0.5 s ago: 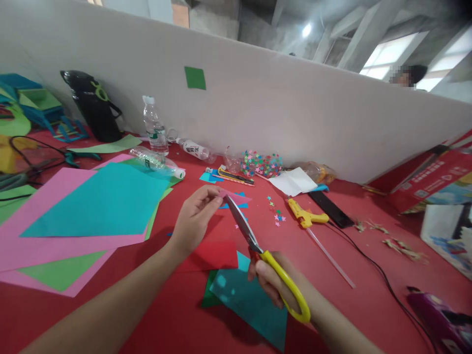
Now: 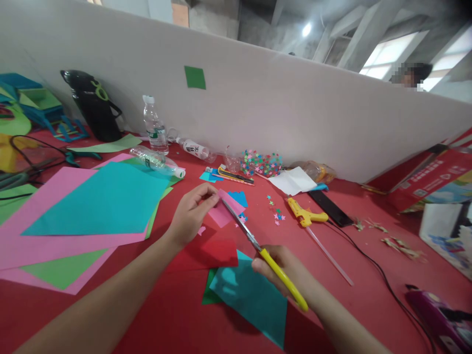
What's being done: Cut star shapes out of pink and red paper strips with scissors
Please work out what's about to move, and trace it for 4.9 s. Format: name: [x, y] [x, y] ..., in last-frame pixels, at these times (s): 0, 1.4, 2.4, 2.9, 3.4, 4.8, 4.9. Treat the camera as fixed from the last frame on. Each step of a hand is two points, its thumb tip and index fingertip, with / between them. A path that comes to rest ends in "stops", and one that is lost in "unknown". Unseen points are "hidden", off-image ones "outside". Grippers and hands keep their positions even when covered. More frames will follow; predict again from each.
pink paper strip: [226, 208] [227, 213] [220, 210] [220, 210] [218, 213] [236, 222] [236, 222]
right hand: [247, 261]/[265, 272] [250, 252]/[256, 278] [242, 257]/[252, 279] [247, 255]/[255, 279] [246, 257]/[254, 277] [246, 256]/[251, 283] [246, 256]/[251, 282]

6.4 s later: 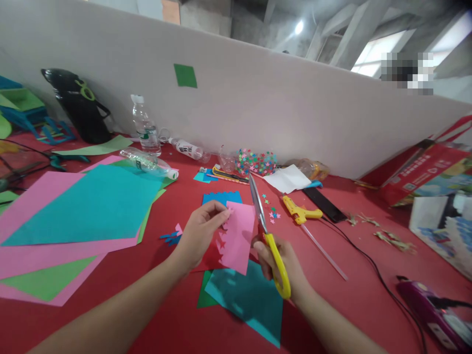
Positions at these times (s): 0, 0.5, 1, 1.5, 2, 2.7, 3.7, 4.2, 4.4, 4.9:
yellow-handled scissors: [268, 236] [290, 213] [283, 216] [270, 225] [283, 217] [284, 214] [273, 219] [292, 211] [287, 212] [290, 214]
pink paper strip: [238, 237] [270, 223] [270, 229] [259, 235] [217, 193] [240, 196] [274, 262] [277, 237] [273, 241] [274, 241]
small pink paper scrap: hidden hidden hidden hidden hidden hidden hidden [220, 213] [205, 215] [204, 220]
left hand: [230, 213]/[227, 220] [231, 218]/[230, 222] [242, 219]/[243, 222] [247, 214]/[237, 219] [206, 190]/[203, 194] [219, 198]/[215, 195] [245, 240]/[238, 240] [223, 215]/[217, 218] [207, 214]/[195, 214] [253, 225]/[244, 240]
right hand: [248, 241]/[257, 253] [273, 220]/[282, 231] [263, 224]/[269, 235] [257, 230]/[261, 237] [267, 221]/[274, 234] [272, 215]/[270, 227] [261, 232]/[262, 234] [271, 215]/[275, 225] [267, 218]/[269, 225] [268, 219]/[276, 228]

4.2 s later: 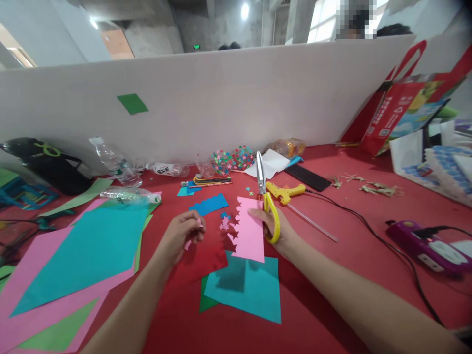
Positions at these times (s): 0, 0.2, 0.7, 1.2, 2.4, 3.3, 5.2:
yellow-handled scissors: [266, 198] [262, 200] [262, 203] [273, 196] [264, 199] [258, 205] [249, 219]
pink paper strip: [249, 229] [246, 234] [243, 235] [249, 220] [207, 202] [212, 202] [212, 202]
red paper strip: [200, 265] [200, 265] [200, 265] [200, 265] [200, 265] [204, 266] [216, 236]
small pink paper scrap: [200, 223] [192, 228] [193, 233] stops
small pink paper scrap: hidden hidden [226, 222] [204, 236] [204, 236] hidden hidden
left hand: [201, 225]/[195, 229] [193, 227]/[180, 231] [231, 224]/[229, 240] [194, 227]/[180, 235] [201, 212]/[198, 202] [217, 246]/[212, 245] [228, 239]/[227, 238]
right hand: [247, 209]/[256, 216] [243, 213]/[250, 218] [242, 215]/[256, 219] [252, 203]/[267, 211] [251, 207]/[256, 211] [246, 215]/[252, 216] [236, 225]/[245, 228]

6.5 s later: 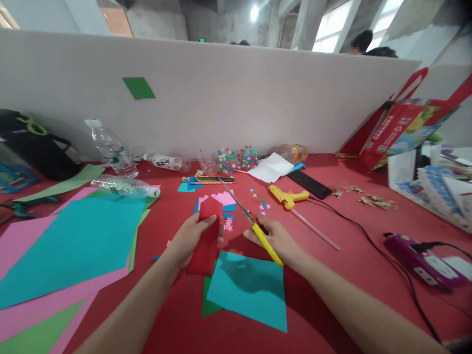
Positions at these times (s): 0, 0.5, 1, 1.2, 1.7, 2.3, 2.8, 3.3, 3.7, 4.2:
yellow-handled scissors: [254, 225] [253, 225] [256, 220] [251, 219] [260, 229] [259, 246] stops
red paper strip: [205, 237] [183, 267] [164, 259] [181, 263] [196, 242] [204, 246] [207, 248] [204, 248] [201, 248] [199, 250]
left hand: [220, 215]/[217, 221] [214, 240]/[219, 241] [190, 229]/[195, 230] [200, 228]/[203, 231] [214, 213]/[215, 221] [214, 218]/[217, 225] [215, 220]/[220, 227] [215, 219]/[218, 228] [214, 219]/[218, 234] [213, 220]/[217, 233]
right hand: [243, 233]/[258, 235] [242, 231]/[259, 235] [244, 225]/[261, 230] [240, 223]/[258, 228] [250, 243]/[266, 243] [247, 258]/[267, 262] [246, 255]/[264, 267] [246, 255]/[263, 266] [247, 254]/[265, 264] [242, 255]/[262, 264]

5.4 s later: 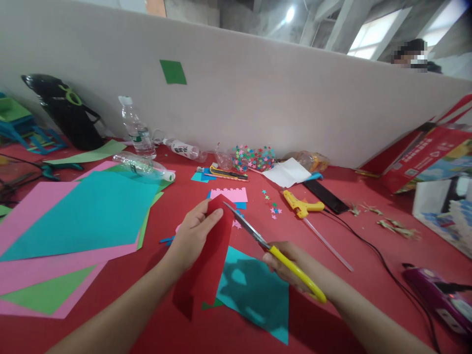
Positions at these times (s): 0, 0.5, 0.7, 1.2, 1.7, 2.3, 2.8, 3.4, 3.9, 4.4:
red paper strip: [209, 249] [230, 251] [239, 249] [227, 254] [221, 260] [239, 251] [240, 250] [239, 251] [211, 244] hidden
left hand: [225, 210]/[226, 212] [226, 213]/[227, 218] [227, 214]/[230, 223] [226, 214]/[226, 222] [222, 215]/[225, 219] [227, 214]/[229, 230] [228, 214]/[231, 230] [226, 212]/[227, 225] [219, 201]/[225, 206] unknown
right hand: [256, 255]/[274, 268] [263, 254]/[268, 276] [260, 255]/[266, 279] [257, 256]/[266, 278] [264, 257]/[272, 277] [256, 258]/[265, 287] [254, 260]/[266, 290] [255, 256]/[266, 280] [257, 249]/[269, 268] [255, 248]/[261, 274]

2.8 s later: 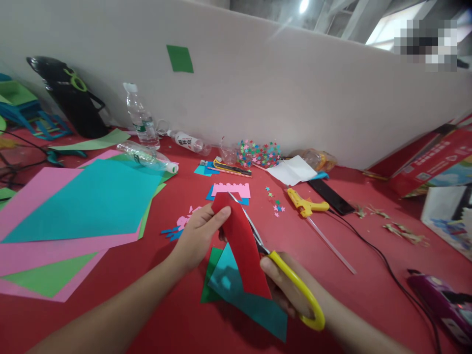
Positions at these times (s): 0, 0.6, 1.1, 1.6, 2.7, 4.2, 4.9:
yellow-handled scissors: [271, 254] [273, 251] [275, 245] [273, 245] [270, 255] stops
red paper strip: [242, 246] [241, 246] [212, 237] hidden [167, 206] [166, 196] [169, 195]
left hand: [231, 209]/[233, 224] [229, 206]/[230, 219] [222, 194]/[228, 200] unknown
right hand: [256, 256]/[266, 287] [257, 253]/[267, 277] [259, 246]/[271, 266] [257, 244]/[262, 270] [253, 259]/[262, 276] [256, 261]/[267, 278] [255, 260]/[268, 277]

